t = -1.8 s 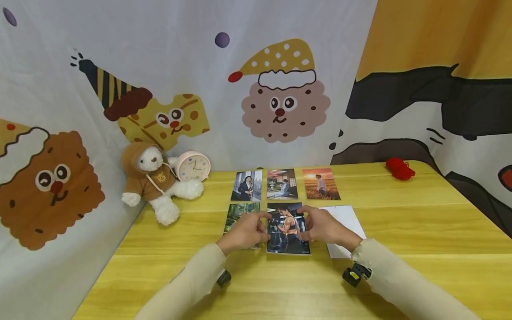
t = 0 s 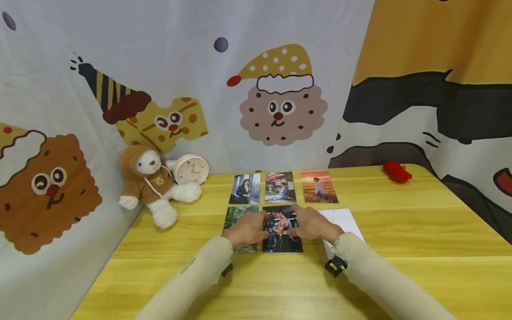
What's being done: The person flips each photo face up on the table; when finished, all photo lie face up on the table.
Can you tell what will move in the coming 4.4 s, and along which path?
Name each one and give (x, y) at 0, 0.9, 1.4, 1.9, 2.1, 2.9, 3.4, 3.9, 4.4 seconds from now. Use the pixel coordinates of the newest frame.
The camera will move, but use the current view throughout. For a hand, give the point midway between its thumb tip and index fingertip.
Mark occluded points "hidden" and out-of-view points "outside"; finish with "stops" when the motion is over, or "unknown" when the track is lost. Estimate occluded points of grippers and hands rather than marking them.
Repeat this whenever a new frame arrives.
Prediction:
motorcycle photo with white back: (342, 234) (342, 234) (342, 232) (332, 230) (328, 228) (319, 227) (310, 213) (321, 208) (326, 223)
left hand: (272, 226) (324, 235) (325, 228) (322, 225) (320, 221) (322, 207) (325, 208) (305, 215) (312, 224)
right hand: (290, 219) (343, 227) (330, 229) (319, 224) (317, 221) (320, 207) (322, 206) (339, 203) (340, 223)

